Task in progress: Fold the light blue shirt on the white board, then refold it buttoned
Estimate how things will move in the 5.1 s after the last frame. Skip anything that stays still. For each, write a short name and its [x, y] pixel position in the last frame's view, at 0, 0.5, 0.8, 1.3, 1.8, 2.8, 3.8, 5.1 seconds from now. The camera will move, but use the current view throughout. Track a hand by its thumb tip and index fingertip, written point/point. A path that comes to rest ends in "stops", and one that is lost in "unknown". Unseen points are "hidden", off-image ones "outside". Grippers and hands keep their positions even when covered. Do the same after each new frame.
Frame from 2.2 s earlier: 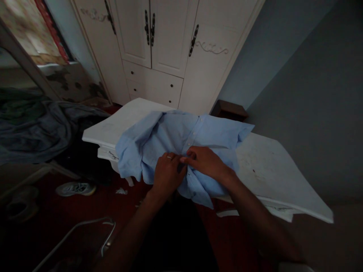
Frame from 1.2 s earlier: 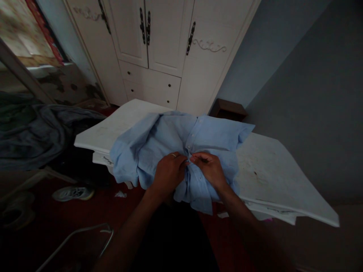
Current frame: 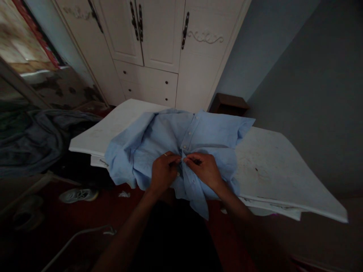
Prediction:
light blue button-up shirt: [175, 145] [176, 144] [177, 145] [178, 147] [178, 136] [176, 137] [177, 137] [183, 146]
left hand: [176, 160]/[184, 160] [175, 159]/[183, 160] [176, 159]/[181, 159] [176, 162]/[172, 169] [186, 150]/[183, 150] [188, 148]/[189, 150] [186, 148]/[189, 151] [179, 154]/[177, 155]
right hand: [185, 159]/[182, 162] [183, 158]/[181, 161] [187, 154]/[184, 157] [201, 166]/[205, 172] [187, 149]/[190, 153] [191, 148]/[194, 152] [191, 148]/[190, 151] [216, 163]/[219, 166]

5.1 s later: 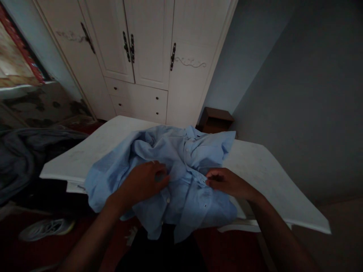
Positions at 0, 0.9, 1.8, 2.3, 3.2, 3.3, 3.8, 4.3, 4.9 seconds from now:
light blue button-up shirt: [172, 166] [170, 154] [172, 154] [170, 154] [167, 157] stops
left hand: [168, 175]/[165, 176] [189, 166]/[187, 169] [186, 165]/[187, 167] [186, 164]/[185, 170] [184, 165]/[186, 170] [183, 166]/[186, 171] [185, 168]/[186, 173] [184, 168]/[185, 175] [183, 169]/[183, 177]
right hand: [205, 182]/[208, 185] [193, 162]/[193, 165] [190, 165]/[189, 166] [190, 163]/[190, 169] [190, 165]/[189, 170] [190, 165]/[189, 170] [189, 167]/[189, 174] stops

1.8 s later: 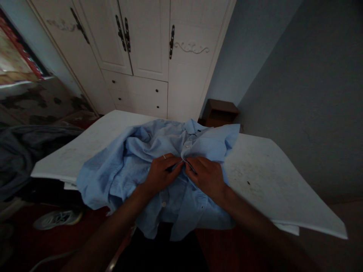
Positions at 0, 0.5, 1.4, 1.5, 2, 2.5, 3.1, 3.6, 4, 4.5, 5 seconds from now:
left hand: [183, 164]/[184, 166] [183, 162]/[182, 169] [181, 163]/[183, 168] [180, 164]/[183, 170] [182, 167]/[184, 172] [181, 166]/[182, 173] [180, 168]/[180, 175] [178, 168]/[182, 174] [177, 168]/[183, 173] [181, 165]/[182, 170] [182, 162]/[184, 165]
right hand: [187, 163]/[186, 165] [187, 161]/[188, 167] [188, 163]/[187, 168] [188, 163]/[187, 169] [186, 166]/[187, 173] [185, 164]/[186, 170] [185, 165]/[186, 171] [186, 164]/[187, 172] [186, 164]/[186, 171] [186, 162]/[189, 170] [185, 160]/[189, 167]

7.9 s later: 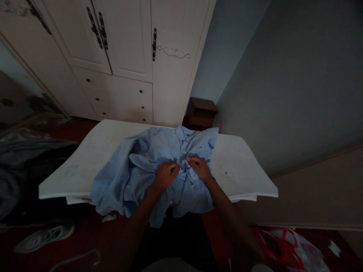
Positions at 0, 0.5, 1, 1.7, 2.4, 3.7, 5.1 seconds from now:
light blue button-up shirt: [161, 159] [161, 159] [170, 186] [170, 185] [171, 177] [167, 179] [166, 177]
left hand: [180, 164]/[176, 174] [182, 166]/[179, 173] [180, 166]/[179, 171] [190, 157]/[189, 153] [192, 158]/[189, 156] [191, 158]/[190, 157] [185, 158]/[188, 158]
right hand: [187, 159]/[195, 167] [198, 164]/[198, 168] [181, 163]/[182, 161] [194, 157]/[193, 157] [193, 156]/[193, 156] [191, 153]/[191, 157] [189, 156]/[189, 158]

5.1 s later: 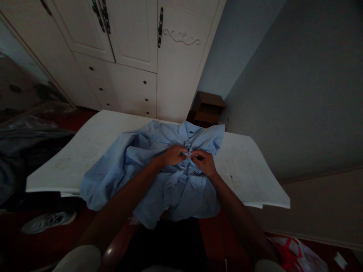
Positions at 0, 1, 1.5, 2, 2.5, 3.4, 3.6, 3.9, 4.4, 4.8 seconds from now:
left hand: [186, 157]/[189, 157] [183, 158]/[186, 160] [183, 153]/[182, 151] [182, 151]/[182, 150] [184, 148]/[184, 146] stops
right hand: [191, 156]/[190, 157] [197, 153]/[199, 156] [194, 159]/[199, 165] [179, 151]/[182, 147] [188, 148]/[185, 149] stops

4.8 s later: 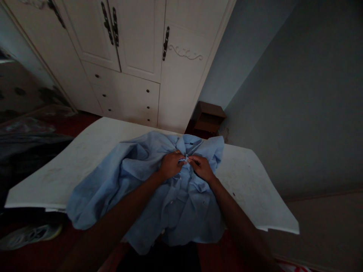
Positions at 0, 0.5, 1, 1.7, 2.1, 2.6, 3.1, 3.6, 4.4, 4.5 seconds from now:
left hand: [186, 162]/[186, 161] [184, 160]/[185, 160] [184, 159]/[184, 160] [186, 160]/[186, 160] [186, 158]/[186, 159] [187, 158]/[185, 158] [187, 156]/[185, 158] [182, 150]/[182, 154] [183, 159]/[183, 160] [184, 158]/[184, 159]
right hand: [187, 160]/[185, 162] [187, 159]/[184, 160] [187, 158]/[184, 162] [187, 158]/[188, 164] [188, 154]/[189, 161] [186, 153]/[189, 160] [185, 155]/[184, 161] [192, 153]/[194, 160] [187, 160]/[184, 155] [185, 158]/[184, 157]

